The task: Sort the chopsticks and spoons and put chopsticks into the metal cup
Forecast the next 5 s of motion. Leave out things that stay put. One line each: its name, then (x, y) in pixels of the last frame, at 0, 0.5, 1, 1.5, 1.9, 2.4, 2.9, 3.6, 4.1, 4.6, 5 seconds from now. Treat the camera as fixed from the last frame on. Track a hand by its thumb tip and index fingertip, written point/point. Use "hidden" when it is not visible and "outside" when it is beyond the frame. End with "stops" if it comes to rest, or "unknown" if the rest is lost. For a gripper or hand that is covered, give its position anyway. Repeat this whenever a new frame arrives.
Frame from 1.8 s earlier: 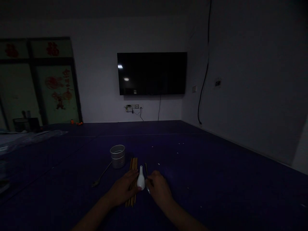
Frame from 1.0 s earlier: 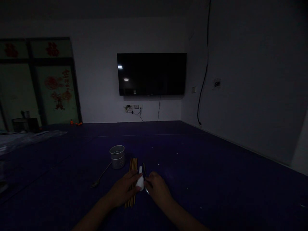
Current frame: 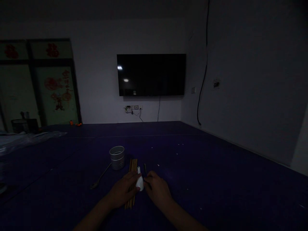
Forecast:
metal spoon: (146, 179) (146, 177) (146, 178) (147, 176) (147, 175) (147, 174) stops
metal spoon: (100, 178) (100, 178) (100, 178) (100, 178) (100, 178) (100, 178) (100, 178) (103, 173) (105, 170) (106, 168) (100, 155)
left hand: (138, 190)/(142, 174) (139, 190)/(142, 174) (139, 190)/(142, 174) (138, 190)/(142, 174) (138, 190)/(142, 174) (138, 190)/(142, 174) (138, 185)/(142, 175) (110, 170)/(109, 170) (102, 174)/(105, 172) (100, 175)/(106, 172) (97, 167)/(101, 155)

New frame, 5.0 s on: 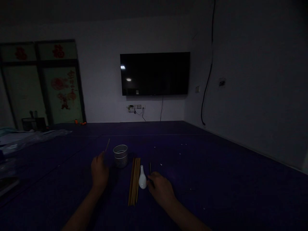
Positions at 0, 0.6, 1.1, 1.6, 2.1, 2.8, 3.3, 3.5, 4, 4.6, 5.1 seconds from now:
metal spoon: (104, 153) (160, 164) (164, 165) (161, 169) (160, 166) (161, 166) (158, 164) (161, 164) (159, 168) (159, 177) (159, 178)
left hand: (101, 165)/(105, 153) (150, 174)/(155, 165) (152, 177)/(157, 170) (157, 188)/(151, 185) (152, 182)/(152, 184) (156, 186)/(152, 185) (153, 180)/(151, 184) (154, 182)/(152, 183) (152, 182)/(151, 183) (154, 191)/(155, 187) (155, 191)/(155, 187)
right hand: (149, 182)/(146, 180) (156, 169)/(148, 165) (160, 167)/(154, 176) (163, 165)/(157, 173) (160, 165)/(155, 173) (159, 168)/(152, 171) (151, 171)/(149, 181) (157, 166)/(154, 176) (157, 168)/(157, 179) (160, 175)/(158, 178) (161, 177)/(160, 182)

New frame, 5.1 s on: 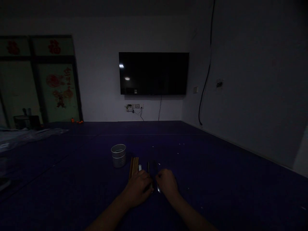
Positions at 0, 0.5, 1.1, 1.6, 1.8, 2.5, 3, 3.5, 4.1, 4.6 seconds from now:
metal cup: (119, 156) (119, 156) (119, 156) (119, 156) (119, 156) (119, 156) (118, 153) (117, 153) (139, 156) (150, 166)
left hand: (152, 191)/(153, 187) (152, 190)/(153, 187) (153, 191)/(153, 188) (154, 192)/(154, 187) (153, 192)/(153, 187) (151, 182)/(151, 179) (122, 159)/(122, 150) (118, 159)/(120, 154) (135, 168)/(139, 164) (145, 178)/(149, 174)
right hand: (159, 176)/(158, 181) (159, 176)/(158, 180) (158, 175)/(157, 179) (159, 176)/(156, 180) (158, 176)/(156, 180) (156, 174)/(154, 175) (155, 174)/(154, 176) (154, 174)/(152, 174) (148, 179)/(150, 157) (151, 173)/(156, 155)

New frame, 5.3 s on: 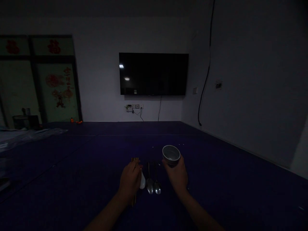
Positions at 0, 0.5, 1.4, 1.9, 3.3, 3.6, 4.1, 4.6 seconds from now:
metal cup: (171, 157) (171, 158) (168, 162) stops
left hand: (139, 169)/(142, 167) (132, 168)/(130, 172) (132, 171)/(130, 177) (132, 171)/(130, 175) (131, 171)/(129, 174) (130, 170)/(128, 172) (130, 172)/(132, 172) (130, 171)/(132, 172)
right hand: (165, 160)/(177, 154) (166, 161)/(177, 155) (163, 159)/(181, 149) (143, 184)/(138, 186) (145, 181)/(143, 187) stops

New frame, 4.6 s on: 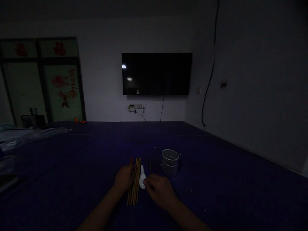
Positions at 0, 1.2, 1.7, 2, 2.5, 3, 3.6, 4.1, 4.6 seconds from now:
small bunch of wooden chopsticks: (130, 180) (130, 180) (129, 180) (129, 180) (129, 180) (129, 180) (129, 179) (130, 174) (146, 169)
left hand: (132, 171)/(134, 172) (133, 172)/(129, 175) (132, 172)/(129, 176) (131, 172)/(129, 176) (132, 172)/(129, 176) (132, 171)/(129, 176) (131, 172)/(128, 176) (132, 165)/(130, 170) (145, 171)/(143, 173)
right hand: (146, 182)/(145, 188) (146, 182)/(144, 187) (146, 182)/(144, 188) (145, 182)/(144, 188) (145, 184)/(143, 190) (145, 185)/(144, 190) (144, 185)/(144, 190) (146, 181)/(143, 185) (150, 171)/(146, 169)

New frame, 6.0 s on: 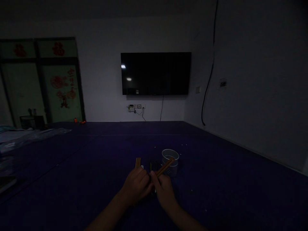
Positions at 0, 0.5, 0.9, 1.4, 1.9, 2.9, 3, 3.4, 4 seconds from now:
small bunch of wooden chopsticks: (157, 175) (173, 153) (181, 127) (177, 137) (173, 143) (172, 146) stops
left hand: (151, 181)/(150, 182) (139, 169)/(139, 174) (137, 166)/(137, 173) (134, 171)/(132, 180) (136, 177)/(135, 183) stops
right hand: (150, 171)/(151, 186) (170, 145)/(161, 152) (177, 125)/(174, 131) (172, 137)/(175, 143) (168, 145)/(172, 149) (167, 150)/(171, 154) (166, 150)/(171, 154) (166, 149)/(171, 154) (168, 143)/(174, 150)

